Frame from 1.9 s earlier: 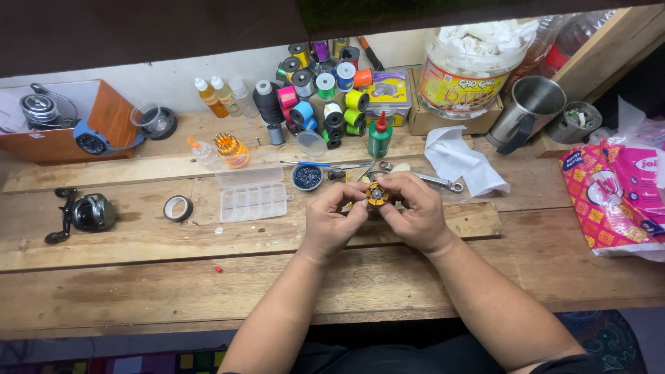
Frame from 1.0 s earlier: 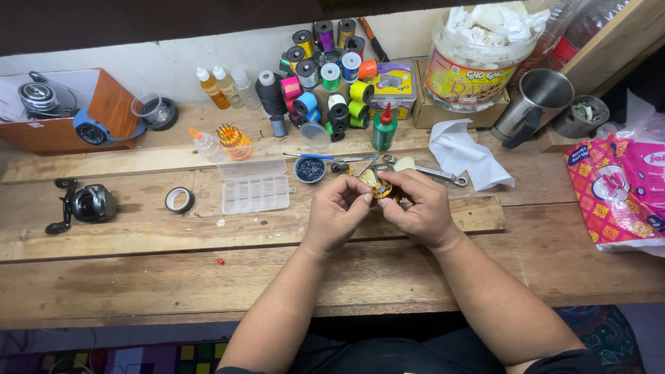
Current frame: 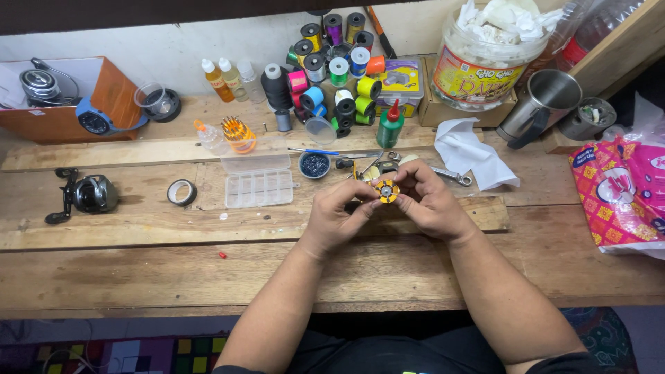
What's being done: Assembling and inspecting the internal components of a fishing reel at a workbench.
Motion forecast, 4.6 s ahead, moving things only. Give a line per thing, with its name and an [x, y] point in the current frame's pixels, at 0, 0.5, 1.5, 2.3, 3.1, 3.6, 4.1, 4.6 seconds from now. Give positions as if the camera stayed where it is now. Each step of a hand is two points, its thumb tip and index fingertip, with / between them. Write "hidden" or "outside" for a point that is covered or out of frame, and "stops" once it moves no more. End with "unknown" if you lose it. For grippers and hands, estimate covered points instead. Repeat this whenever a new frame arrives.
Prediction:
right hand: [394, 195]/[398, 181] [392, 199]/[388, 189] [381, 201]/[381, 190] [381, 201]/[379, 192] [385, 199]/[384, 184] [384, 204]/[385, 180] stops

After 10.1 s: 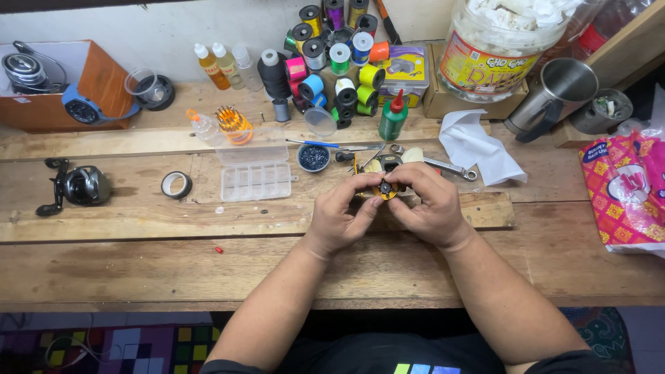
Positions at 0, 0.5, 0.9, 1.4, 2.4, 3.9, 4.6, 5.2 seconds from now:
gold and black reel spool: [386, 189] [387, 190] [385, 188] [382, 186] [383, 188] [380, 188] [422, 153] [423, 156]
left hand: [381, 196]/[380, 181] [382, 195]/[383, 183] [388, 198]/[378, 182] [381, 193]/[376, 179] [377, 194]/[379, 181] [389, 203]/[373, 176] [374, 187]/[371, 171] [391, 194]/[382, 143]
right hand: [384, 192]/[387, 181] [385, 190]/[388, 182] [380, 193]/[386, 175] [382, 192]/[387, 179] [383, 192]/[386, 180] [375, 199]/[382, 177] [420, 161]/[422, 139] [425, 167]/[426, 142]

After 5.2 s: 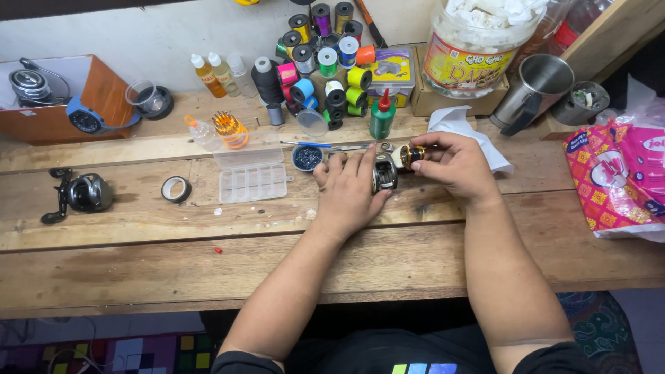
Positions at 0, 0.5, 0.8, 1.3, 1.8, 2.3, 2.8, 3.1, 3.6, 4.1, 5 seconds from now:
gold and black reel spool: [412, 156] [414, 154] [413, 153] [399, 168] [391, 170] [381, 174] [377, 180] [378, 180] [377, 181] [374, 180] [369, 186]
cream and gold fishing reel body: [376, 173] [375, 173] [367, 170] [369, 174] [369, 174] [368, 174] [370, 177] [371, 179] [370, 179] [369, 178] [366, 184]
cream reel side cover: [399, 157] [399, 157] [399, 157] [399, 157] [399, 157] [399, 157] [399, 157] [399, 157] [399, 157] [400, 157] [408, 146]
left hand: [383, 194]/[372, 145] [378, 193]/[369, 146] [371, 192]/[352, 147] [379, 193]/[358, 156] [375, 192]/[357, 157] [377, 192]/[357, 159] [382, 194]/[360, 160] [378, 196]/[364, 161] [380, 194]/[364, 161] [381, 194]/[356, 160] [381, 198]/[353, 161]
right hand: [415, 166]/[415, 142] [411, 169]/[407, 144] [409, 165]/[419, 130] [396, 172]/[397, 150] [393, 177]/[394, 159] [385, 178]/[390, 156] [390, 178]/[388, 173] [391, 178]/[394, 182] [388, 177]/[393, 180] [409, 157]/[405, 161] [406, 151]/[410, 136]

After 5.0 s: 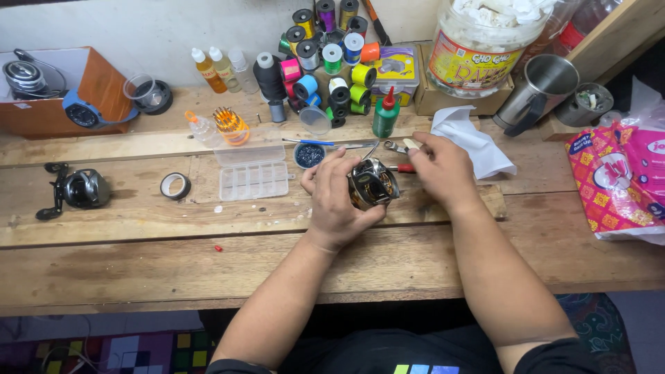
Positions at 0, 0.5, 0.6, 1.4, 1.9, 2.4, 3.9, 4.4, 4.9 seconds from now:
cream reel side cover: [414, 146] [409, 164] [409, 165] [409, 164] [407, 165] [396, 175] [389, 179] stops
right hand: [411, 151]/[415, 136] [432, 164]/[397, 136] [432, 163]/[396, 138] [428, 157]/[392, 144] [427, 152]/[389, 145] [395, 184]/[384, 154] [387, 200]/[380, 156] [387, 199]/[380, 160] [385, 203]/[376, 168]

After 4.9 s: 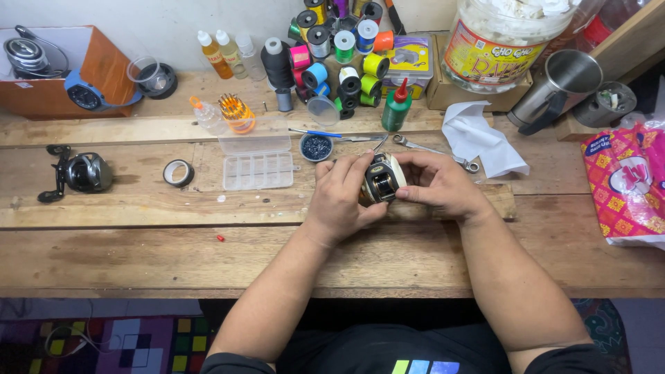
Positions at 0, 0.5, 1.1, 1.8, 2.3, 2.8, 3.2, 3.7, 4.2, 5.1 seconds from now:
gold and black reel spool: [382, 183] [400, 187] [425, 168] [419, 183] [428, 164] [419, 175] [418, 175] [418, 175] [416, 174] [406, 171]
cream and gold fishing reel body: [378, 180] [397, 183] [415, 165] [409, 181] [419, 162] [410, 172] [409, 173] [409, 173] [407, 172] [400, 169]
cream reel side cover: [397, 172] [416, 183] [440, 163] [434, 176] [445, 162] [436, 170] [434, 170] [434, 170] [432, 169] [424, 168]
left hand: [393, 201]/[371, 155] [392, 214]/[393, 162] [375, 201]/[379, 185] [361, 171]/[360, 158] [329, 165]/[335, 184] [374, 192]/[380, 149] [379, 198]/[378, 147] [381, 202]/[377, 149] [375, 198]/[376, 148] [377, 181]/[378, 169]
right hand: [393, 195]/[386, 159] [388, 205]/[381, 148] [408, 195]/[408, 142] [408, 209]/[400, 153] [419, 188]/[415, 133] [411, 199]/[400, 143] [409, 202]/[400, 147] [409, 202]/[400, 145] [406, 201]/[399, 145] [396, 190]/[397, 144]

